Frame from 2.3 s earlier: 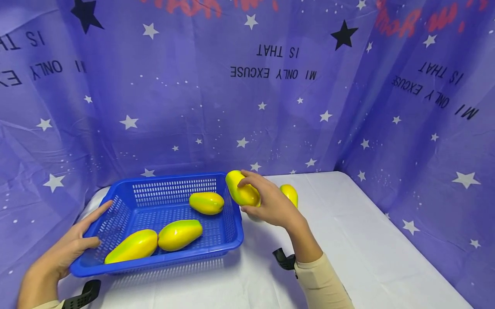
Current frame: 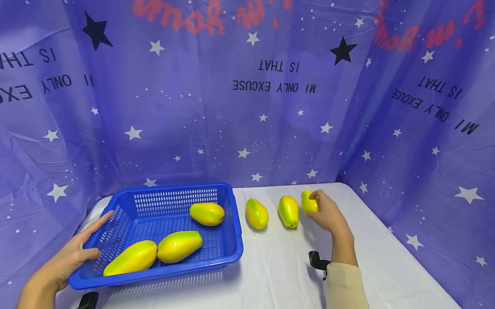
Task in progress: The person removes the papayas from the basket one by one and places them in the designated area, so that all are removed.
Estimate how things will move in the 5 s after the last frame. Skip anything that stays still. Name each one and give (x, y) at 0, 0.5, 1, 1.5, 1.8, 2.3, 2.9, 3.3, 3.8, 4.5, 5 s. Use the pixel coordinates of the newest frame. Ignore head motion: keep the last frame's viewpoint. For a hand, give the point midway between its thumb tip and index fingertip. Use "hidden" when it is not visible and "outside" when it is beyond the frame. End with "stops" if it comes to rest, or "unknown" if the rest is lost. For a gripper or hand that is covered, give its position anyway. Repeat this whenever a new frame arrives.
yellow-green papaya: (311, 203) (312, 207) (312, 208) (312, 208) (313, 208) (318, 207) (318, 209) stops
right hand: (309, 206) (312, 211) (312, 211) (310, 210) (311, 208) (315, 205) (315, 197) (303, 191) (265, 184) (218, 199) (208, 211)

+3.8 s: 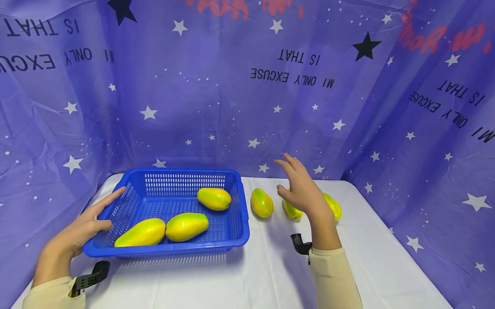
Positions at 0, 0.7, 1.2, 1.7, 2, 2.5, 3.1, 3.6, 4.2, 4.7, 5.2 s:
yellow-green papaya: (214, 198) (214, 198) (214, 198) (212, 200) (201, 198) (196, 200) (189, 201) (191, 202) (192, 191) (206, 186) (221, 186)
right hand: (276, 175) (229, 186) (217, 197) (223, 201) (211, 204) (194, 205) (183, 212) (185, 213) (188, 203) (202, 199) (217, 201)

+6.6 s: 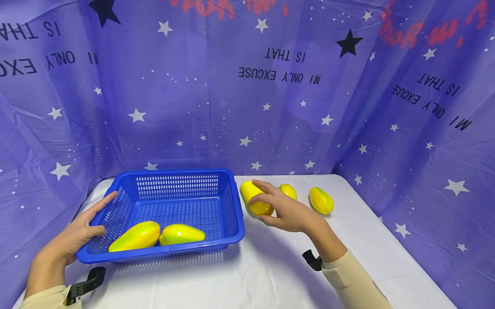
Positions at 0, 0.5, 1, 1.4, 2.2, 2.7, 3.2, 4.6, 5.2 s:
yellow-green papaya: (256, 199) (264, 209) (268, 216) (269, 221) (270, 230) (271, 229) stops
right hand: (254, 213) (261, 222) (265, 230) (266, 234) (266, 243) (267, 242) (270, 232) (201, 220) (177, 240)

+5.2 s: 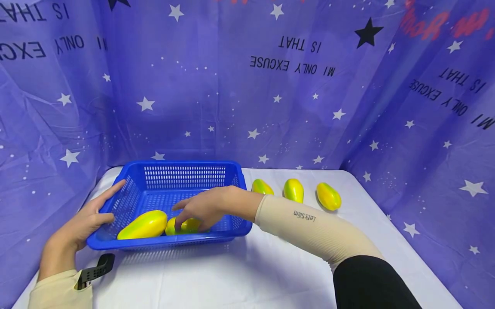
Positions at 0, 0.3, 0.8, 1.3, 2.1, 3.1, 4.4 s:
yellow-green papaya: (186, 227) (183, 226) (181, 222) (187, 216) (202, 201) (236, 190) (273, 200)
right hand: (185, 232) (178, 231) (175, 226) (181, 222) (198, 206) (237, 192) (276, 202)

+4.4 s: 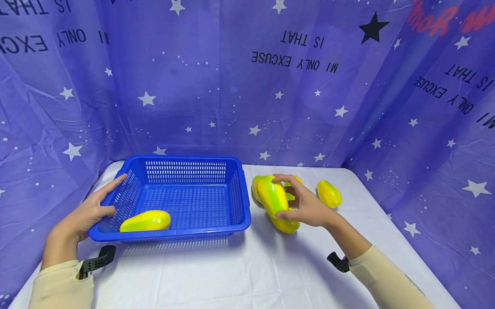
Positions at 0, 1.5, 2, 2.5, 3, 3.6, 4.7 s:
yellow-green papaya: (272, 197) (314, 213) (315, 221) (315, 221) (314, 222) (314, 223) (308, 224)
right hand: (275, 199) (317, 214) (316, 223) (314, 223) (314, 223) (315, 221) (300, 200)

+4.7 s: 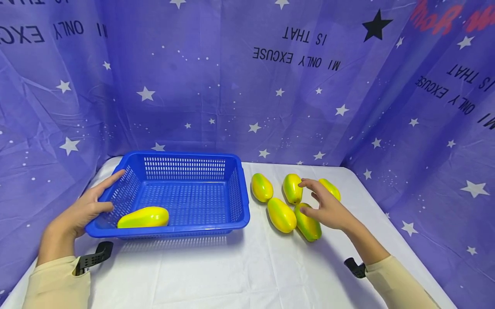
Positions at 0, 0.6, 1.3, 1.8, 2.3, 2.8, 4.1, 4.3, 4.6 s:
right hand: (300, 198) (276, 186) (244, 181) (221, 185) (203, 189) (185, 190) (150, 188) (146, 195) (145, 202)

